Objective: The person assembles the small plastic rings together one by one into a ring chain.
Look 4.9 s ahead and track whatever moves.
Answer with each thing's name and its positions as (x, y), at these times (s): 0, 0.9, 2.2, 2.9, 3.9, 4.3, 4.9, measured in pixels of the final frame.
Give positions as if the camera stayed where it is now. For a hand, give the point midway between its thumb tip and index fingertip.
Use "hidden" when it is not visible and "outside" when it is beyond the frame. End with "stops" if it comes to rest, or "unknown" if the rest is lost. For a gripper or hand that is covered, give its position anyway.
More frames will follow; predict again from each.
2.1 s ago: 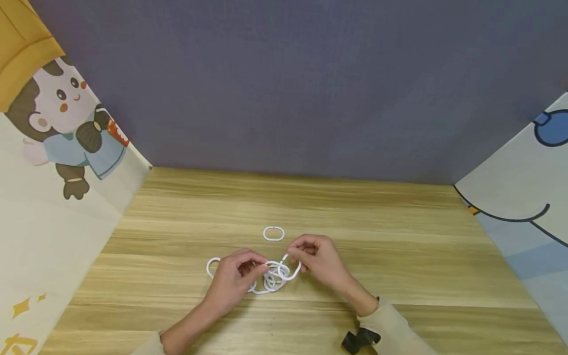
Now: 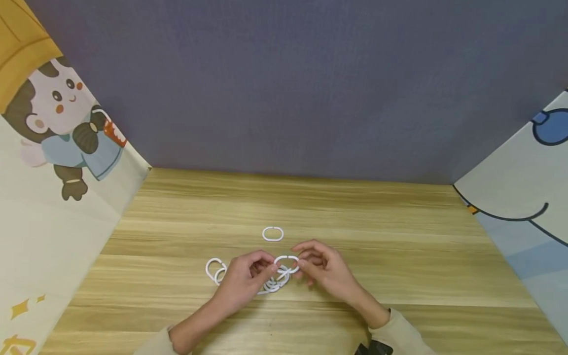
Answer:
white plastic ring chain: (269, 277) (264, 275) (249, 271) (252, 272) (263, 275) (269, 276) (269, 278)
white plastic C-shaped ring: (272, 234) (272, 234) (280, 232) (307, 259) (308, 254) (302, 259) (301, 261)
left hand: (280, 269) (255, 263) (241, 253) (247, 257) (272, 265) (280, 268) (283, 270)
right hand: (298, 258) (302, 238) (290, 233) (314, 251) (310, 242) (303, 247) (301, 250)

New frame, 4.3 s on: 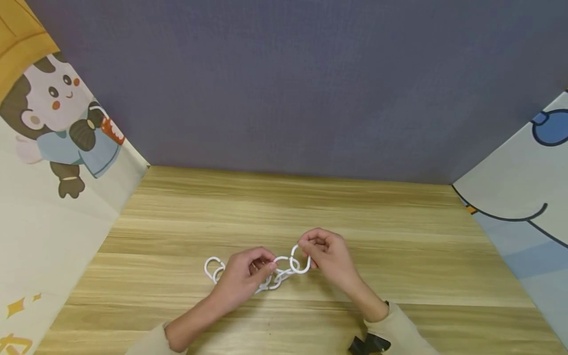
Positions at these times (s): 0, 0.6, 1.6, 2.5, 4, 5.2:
white plastic ring chain: (268, 276) (268, 277) (271, 278) (271, 275) (283, 236) hidden
white plastic C-shaped ring: (301, 258) (300, 261) (305, 257) (330, 253) (366, 234) hidden
left hand: (279, 268) (282, 270) (280, 270) (227, 257) (193, 229) unknown
right hand: (302, 247) (300, 249) (312, 245) (339, 244) (379, 231) unknown

